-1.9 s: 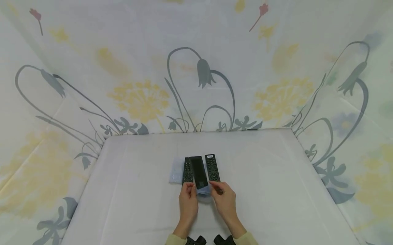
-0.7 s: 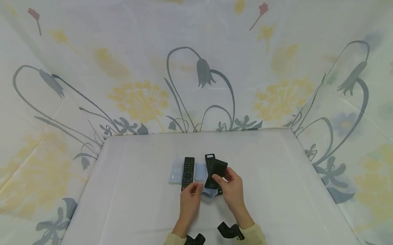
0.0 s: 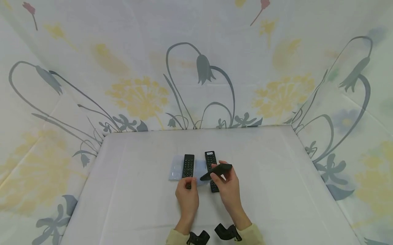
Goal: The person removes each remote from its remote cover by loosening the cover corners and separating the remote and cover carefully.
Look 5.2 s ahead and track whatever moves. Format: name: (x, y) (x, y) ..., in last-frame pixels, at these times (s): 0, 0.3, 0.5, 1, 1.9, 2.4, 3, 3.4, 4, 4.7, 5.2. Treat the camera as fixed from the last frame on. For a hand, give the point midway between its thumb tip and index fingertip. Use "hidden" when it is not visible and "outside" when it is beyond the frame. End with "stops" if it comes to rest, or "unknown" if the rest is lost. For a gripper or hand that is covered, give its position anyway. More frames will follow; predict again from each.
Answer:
black remote control: (217, 171) (222, 174) (221, 175) (226, 173) (230, 173) stops
right hand: (216, 167) (217, 168) (215, 171) (219, 168) (227, 167) (229, 167) stops

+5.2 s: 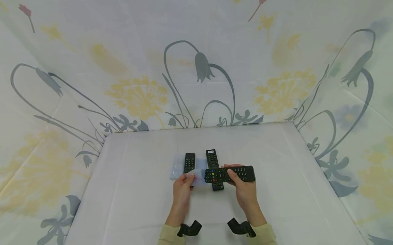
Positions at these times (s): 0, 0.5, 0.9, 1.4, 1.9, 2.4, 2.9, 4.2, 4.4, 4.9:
black remote control: (230, 174) (253, 170) (255, 173) (252, 172) (254, 173) (254, 170) (246, 168) (244, 169) stops
translucent blue remote cover: (198, 177) (171, 175) (175, 176) (178, 175) (183, 175) (187, 177) (192, 177) (232, 174) (231, 171) (231, 167)
left hand: (196, 174) (172, 173) (175, 171) (178, 171) (182, 172) (186, 173) (193, 173) (232, 165) (233, 160) (232, 161)
right hand: (230, 168) (255, 162) (257, 164) (255, 166) (261, 162) (259, 158) (250, 158) (247, 160) stops

